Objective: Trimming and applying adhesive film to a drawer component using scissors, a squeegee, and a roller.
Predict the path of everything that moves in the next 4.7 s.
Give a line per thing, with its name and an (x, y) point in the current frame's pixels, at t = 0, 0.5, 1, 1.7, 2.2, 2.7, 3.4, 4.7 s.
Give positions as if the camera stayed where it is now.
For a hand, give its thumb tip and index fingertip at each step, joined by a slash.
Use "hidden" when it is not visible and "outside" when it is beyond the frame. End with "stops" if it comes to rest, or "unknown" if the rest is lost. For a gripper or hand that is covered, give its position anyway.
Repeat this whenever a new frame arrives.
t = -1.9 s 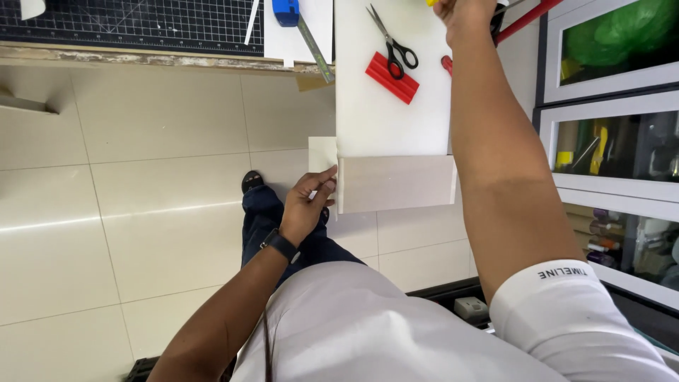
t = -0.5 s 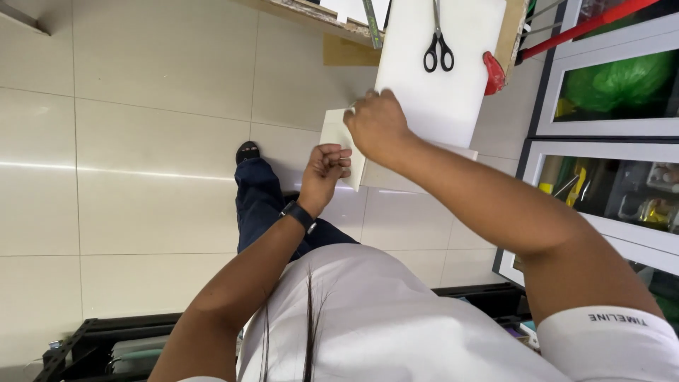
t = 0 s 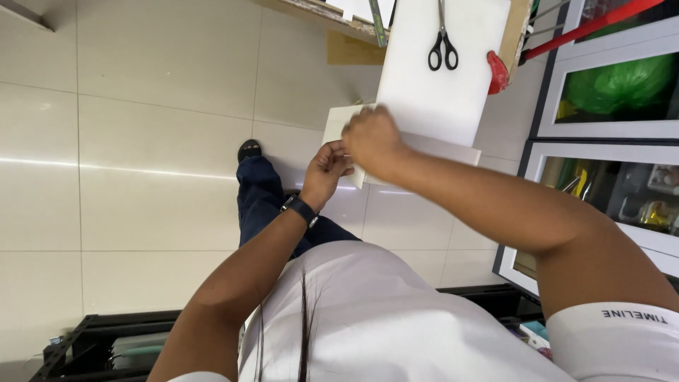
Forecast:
red plastic squeegee: hidden (384, 139) (371, 138) (363, 171) (362, 185) (371, 131) (420, 73) (431, 72)
left hand: (349, 160)/(350, 142) (371, 153)/(362, 146) (368, 151)/(361, 147) (343, 171)/(361, 148) (340, 170)/(360, 146) (339, 169)/(360, 143) (343, 162)/(361, 143) (330, 105)/(333, 109)
right hand: (351, 142)/(355, 139) (386, 148)/(388, 135) (379, 146)/(382, 144) (380, 168)/(378, 168) (378, 180)/(374, 181) (383, 139)/(379, 134) (421, 88)/(431, 63) outside

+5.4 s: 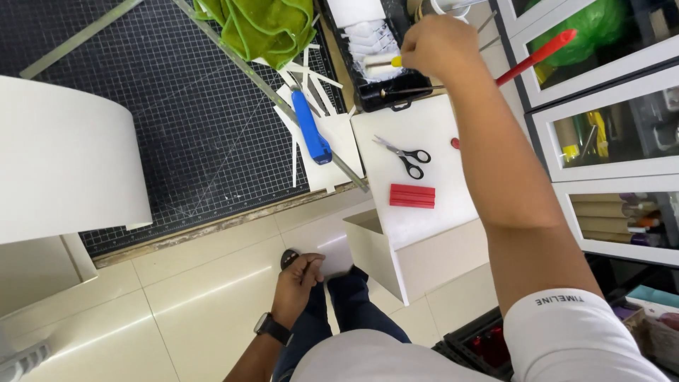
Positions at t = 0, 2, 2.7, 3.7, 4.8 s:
small roller with yellow handle: (397, 62) (398, 84) stops
long curled white sheet: (72, 159) (72, 159) (72, 159) (282, 179) (269, 73)
flat white sheet: hidden (7, 32) (224, 60) (65, 164) (65, 164)
right hand: (404, 45)/(405, 46) (224, 232)/(205, 214) (308, 111)/(322, 89) (298, 139)/(272, 162) (270, 136)/(231, 133)

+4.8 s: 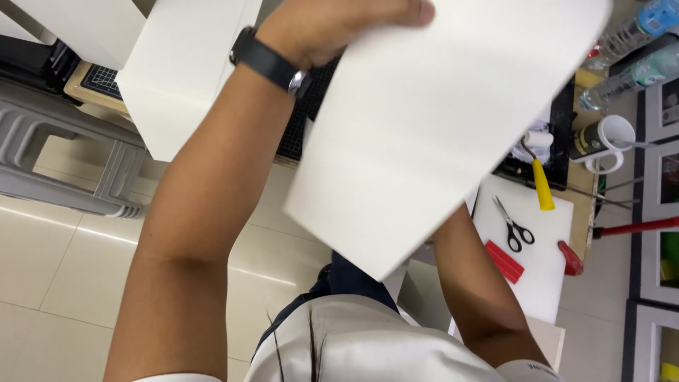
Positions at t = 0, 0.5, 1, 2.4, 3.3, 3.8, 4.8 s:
white film strip: hidden hidden (397, 45) (260, 49) (615, 368) (573, 344) (505, 323)
long curled white sheet: (446, 117) (363, 104) (271, 99) stops
left hand: (429, 16)/(419, 1) outside outside (161, 123)/(181, 120) (504, 333)/(508, 321) (466, 311)/(461, 300) (441, 309)/(440, 301)
right hand: (455, 141)/(426, 129) (378, 56)/(388, 49) (383, 36)/(407, 24) (250, 19)/outside outside (614, 380)/(613, 374) (552, 358)/(552, 356)

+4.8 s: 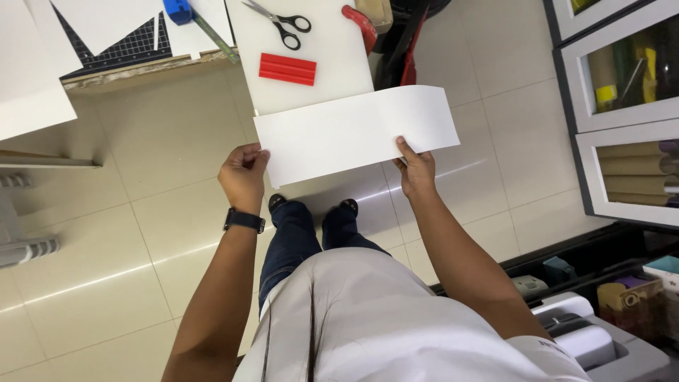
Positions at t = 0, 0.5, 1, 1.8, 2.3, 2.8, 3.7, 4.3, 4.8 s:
small roller with yellow handle: outside outside outside outside outside outside outside outside (398, 139)
white film strip: (355, 133) (354, 132) (344, 135) (373, 115) (199, 7) outside (129, 15) stops
left hand: (264, 154)/(258, 147) (263, 154)/(256, 148) (263, 155)/(254, 148) (250, 153)/(248, 145) (149, 121)/(144, 121) (102, 17)/(106, 26) (259, 170)/(267, 154) (262, 177)/(258, 143) (299, 186)/(258, 148)
right hand: (395, 137)/(407, 137) (406, 138)/(409, 144) (412, 143)/(413, 155) (423, 128)/(430, 124) outside outside outside outside (407, 169)/(407, 147)

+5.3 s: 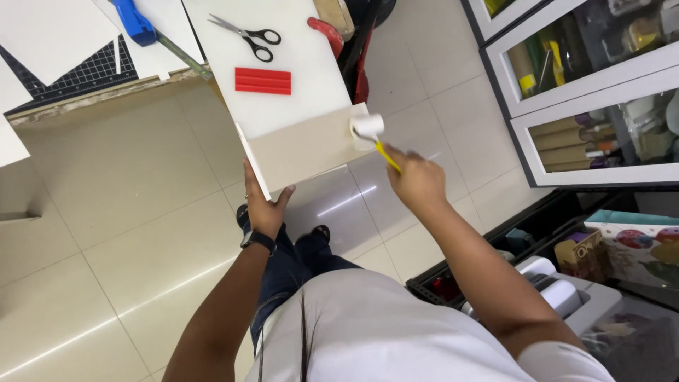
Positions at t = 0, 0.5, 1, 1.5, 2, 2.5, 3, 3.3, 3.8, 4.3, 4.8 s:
small roller with yellow handle: (379, 145) (346, 168) (307, 153) (290, 189) (287, 195) (284, 188) (282, 181) (283, 185) (286, 153) (294, 145) (305, 143)
right hand: (390, 168)/(385, 151) (361, 196)/(352, 177) (315, 182)/(310, 161) (295, 217)/(291, 200) (291, 220)/(287, 204) (289, 210)/(283, 199) (287, 205)/(281, 192) (290, 209)/(282, 191) (307, 153)/(294, 154) (316, 138)/(303, 144) (332, 138)/(330, 139)

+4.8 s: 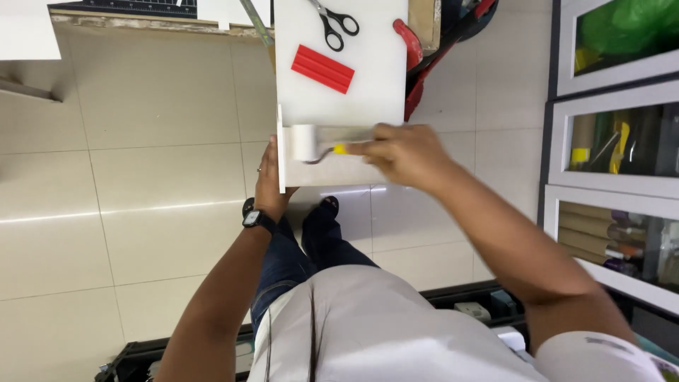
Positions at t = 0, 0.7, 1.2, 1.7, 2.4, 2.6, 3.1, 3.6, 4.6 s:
small roller with yellow handle: (337, 150) (457, 165) (323, 189) (362, 186) (429, 190) (338, 181) (390, 163) (455, 177) (420, 111)
right hand: (367, 160)/(364, 160) (481, 177)/(469, 169) (358, 193)/(332, 195) (391, 192)/(376, 193) (453, 196)/(440, 196) (364, 184)/(347, 187) (417, 171)/(405, 170) (476, 192)/(467, 184) (424, 143)/(431, 117)

